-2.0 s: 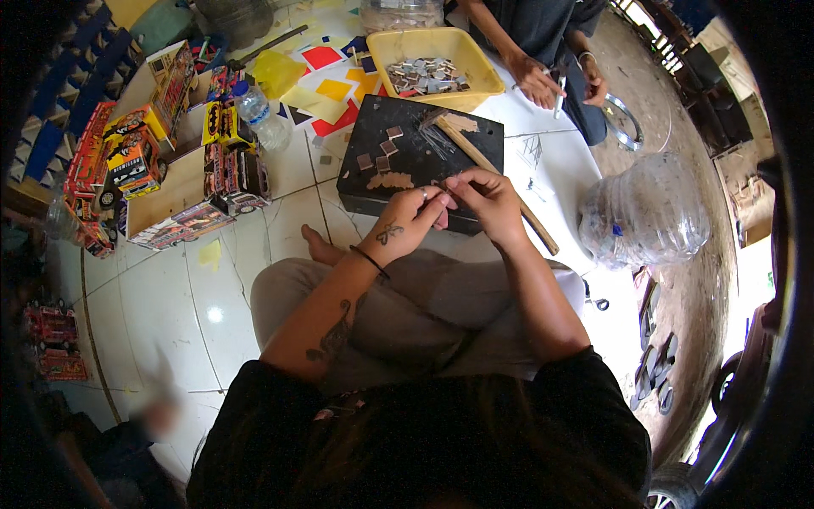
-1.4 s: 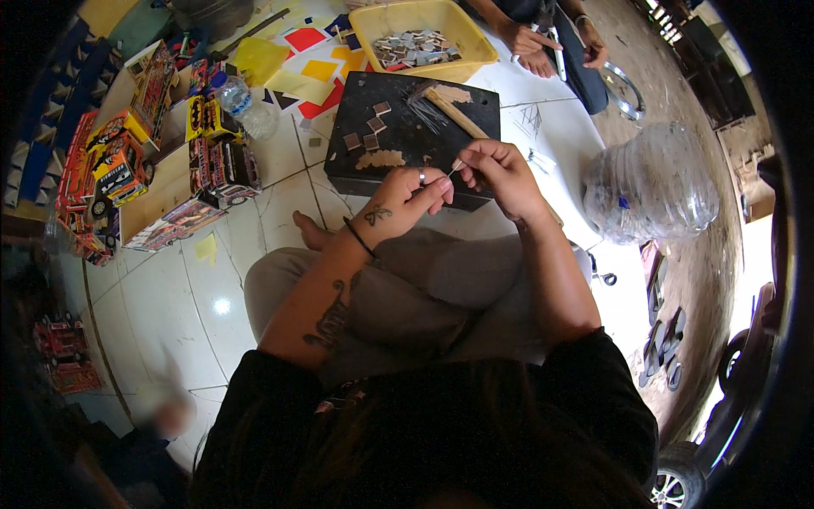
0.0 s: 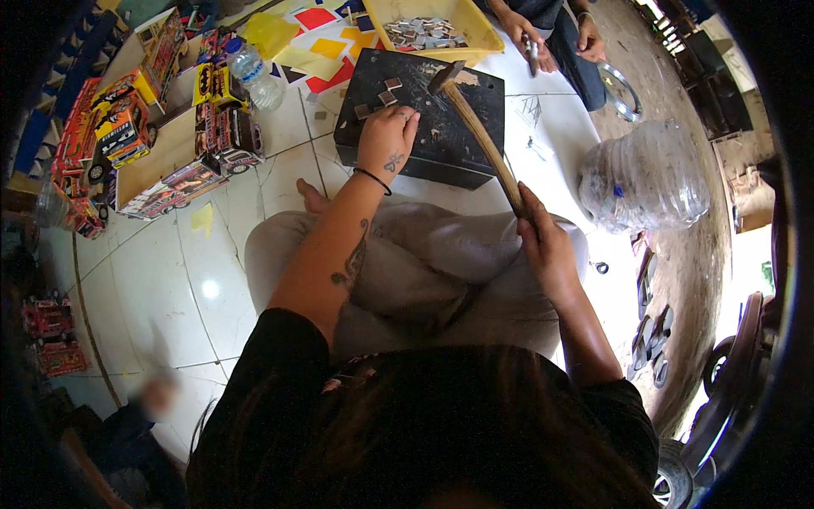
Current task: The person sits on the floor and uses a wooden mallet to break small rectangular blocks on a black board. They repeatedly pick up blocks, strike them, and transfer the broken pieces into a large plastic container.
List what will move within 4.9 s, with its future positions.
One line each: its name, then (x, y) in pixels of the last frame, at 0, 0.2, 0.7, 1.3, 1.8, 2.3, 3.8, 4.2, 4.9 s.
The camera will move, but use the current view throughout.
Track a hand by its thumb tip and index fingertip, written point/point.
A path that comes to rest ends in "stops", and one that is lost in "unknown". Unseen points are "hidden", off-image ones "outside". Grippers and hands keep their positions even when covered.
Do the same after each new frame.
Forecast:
wooden-handled hammer: (483, 140) (478, 145) (468, 149) (490, 132) (469, 100) (490, 122) stops
left hand: (417, 117)/(413, 115) (415, 121)/(409, 118) (415, 124)/(410, 120) (415, 125)/(410, 122) (400, 60)/(398, 67) (356, 125)/(329, 92) (256, 278)/(223, 267) (249, 302)/(273, 299) unknown
right hand: (522, 223)/(522, 185) (520, 228)/(520, 184) (511, 235)/(509, 190) (520, 217)/(527, 173) (498, 146)/(506, 117) (425, 389)/(250, 356) (541, 266)/(537, 265) (567, 300)/(545, 289) outside

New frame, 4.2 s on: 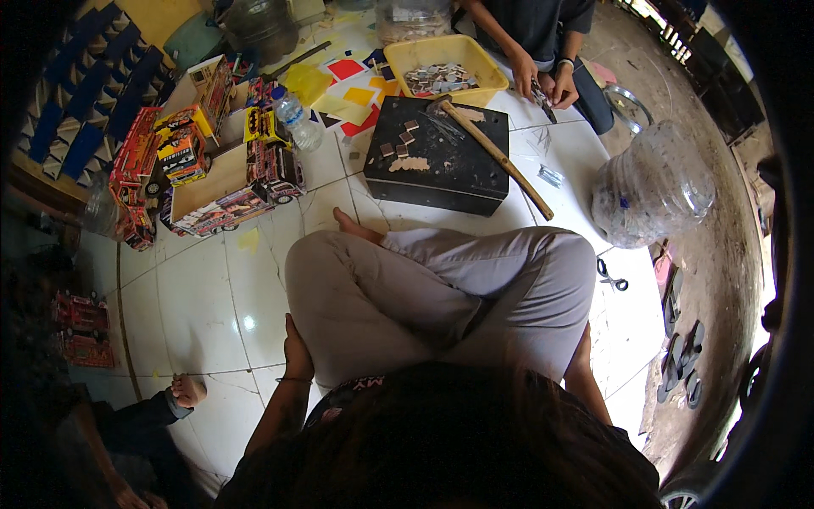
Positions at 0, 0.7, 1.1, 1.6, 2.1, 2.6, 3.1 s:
left hand: (286, 313)/(308, 316) outside outside outside outside outside outside
right hand: (584, 316)/(564, 309) outside outside outside unknown

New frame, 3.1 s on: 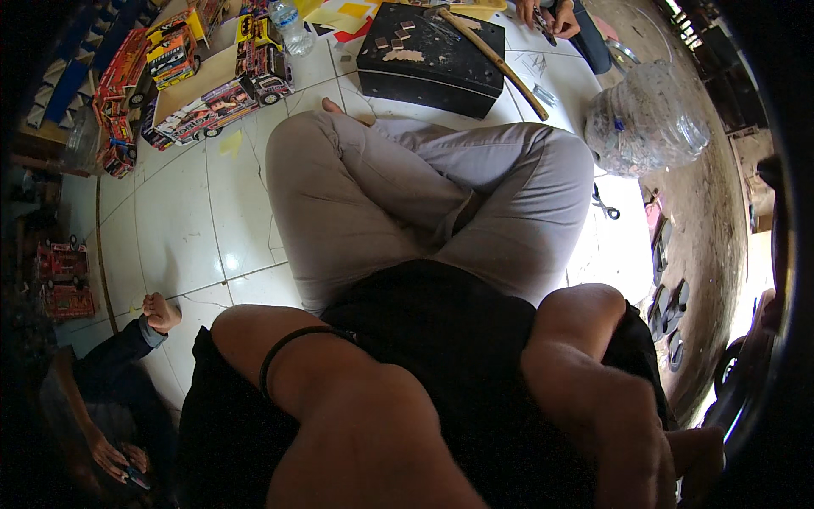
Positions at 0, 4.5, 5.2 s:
right hand: (551, 451)/(547, 435) (441, 48)/(449, 39) (435, 36)/(438, 38)

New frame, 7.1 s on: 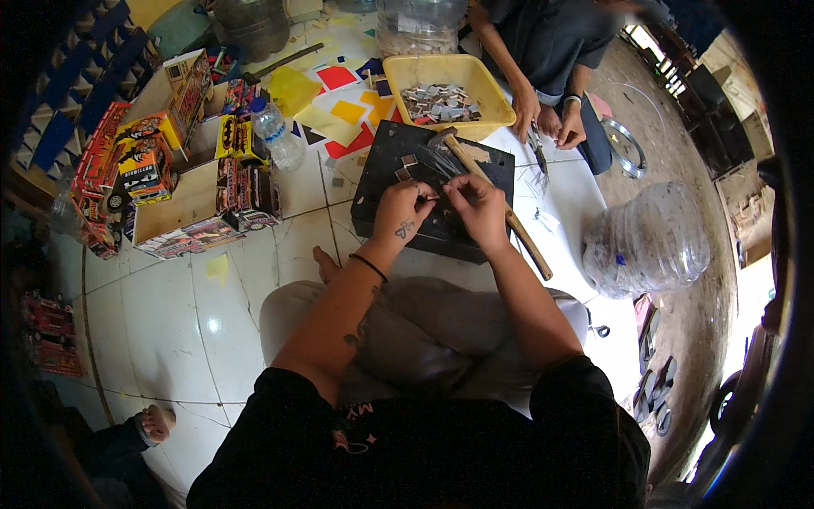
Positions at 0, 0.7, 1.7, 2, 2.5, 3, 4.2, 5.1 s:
wooden-handled hammer: (511, 219) (511, 219) (493, 180) (502, 218) (488, 234) (498, 225) (518, 196) (514, 206)
left hand: (435, 204)/(431, 196) (433, 202)/(430, 192) (436, 198)/(433, 197) (435, 196)/(433, 196) (432, 195)/(431, 193) (435, 193)/(432, 191) (430, 190)/(423, 192) (410, 158)/(403, 155)
right hand: (449, 189)/(452, 186) (444, 191)/(446, 187) (520, 228)/(522, 205) (539, 298)/(540, 268) (529, 316)/(534, 278) (534, 310)/(536, 276) (544, 252)/(549, 231) (449, 166)/(455, 164)

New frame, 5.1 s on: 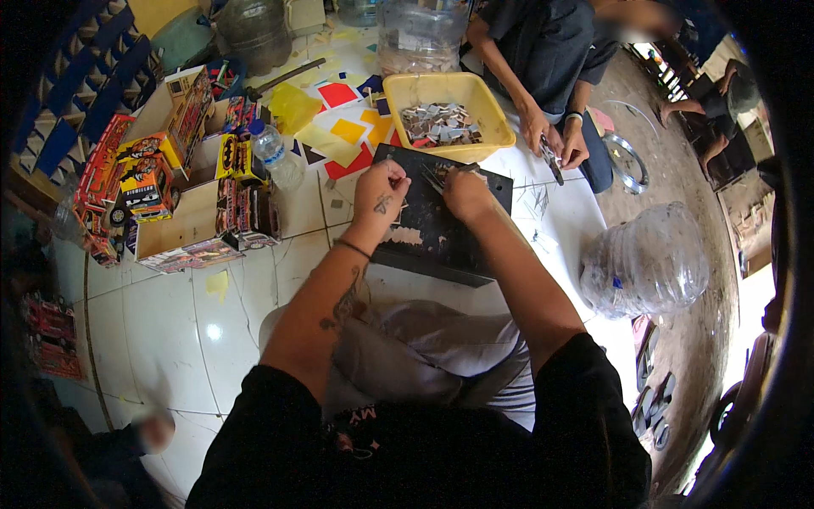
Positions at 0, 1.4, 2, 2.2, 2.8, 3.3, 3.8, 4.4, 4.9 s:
wooden-handled hammer: (472, 168) (472, 168) (472, 168) (472, 168) (514, 195) (495, 237) (496, 237) (499, 235) (510, 225)
left hand: (407, 183)/(401, 180) (432, 228)/(430, 223) (432, 228)/(428, 223) (436, 222)/(431, 218) (438, 218)/(433, 218) (437, 219)/(432, 219) (436, 222)/(433, 221) (436, 222)/(432, 222) (438, 230)/(435, 222)
right hand: (447, 189)/(453, 187) (445, 217)/(444, 213) (442, 217)/(443, 213) (440, 216)/(441, 212) (535, 259)/(534, 236) (524, 317)/(527, 280) (522, 320)/(523, 289) (524, 314)/(529, 281) (533, 279)/(536, 254)

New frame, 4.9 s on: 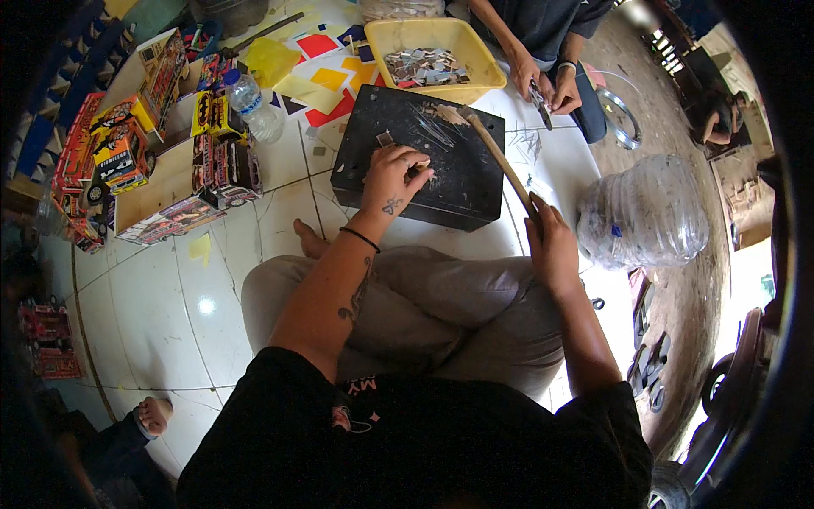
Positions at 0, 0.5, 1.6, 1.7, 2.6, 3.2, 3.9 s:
wooden-handled hammer: (504, 164) (475, 146) (517, 194) stops
small square wooden piece: hidden hidden hidden hidden (410, 165) (431, 166) (430, 165)
left hand: (428, 170)/(423, 161) (428, 173)/(423, 166) (303, 132)/(301, 137) (309, 145)/(311, 152) (411, 170)/(406, 164) (430, 171)/(423, 163) (430, 170)/(425, 162)
right hand: (531, 220)/(533, 193) (475, 193)/(472, 166) (521, 132)/(519, 117) (516, 134)/(516, 119) (462, 154)/(464, 145) (444, 154)/(444, 148) (440, 158)/(438, 148)

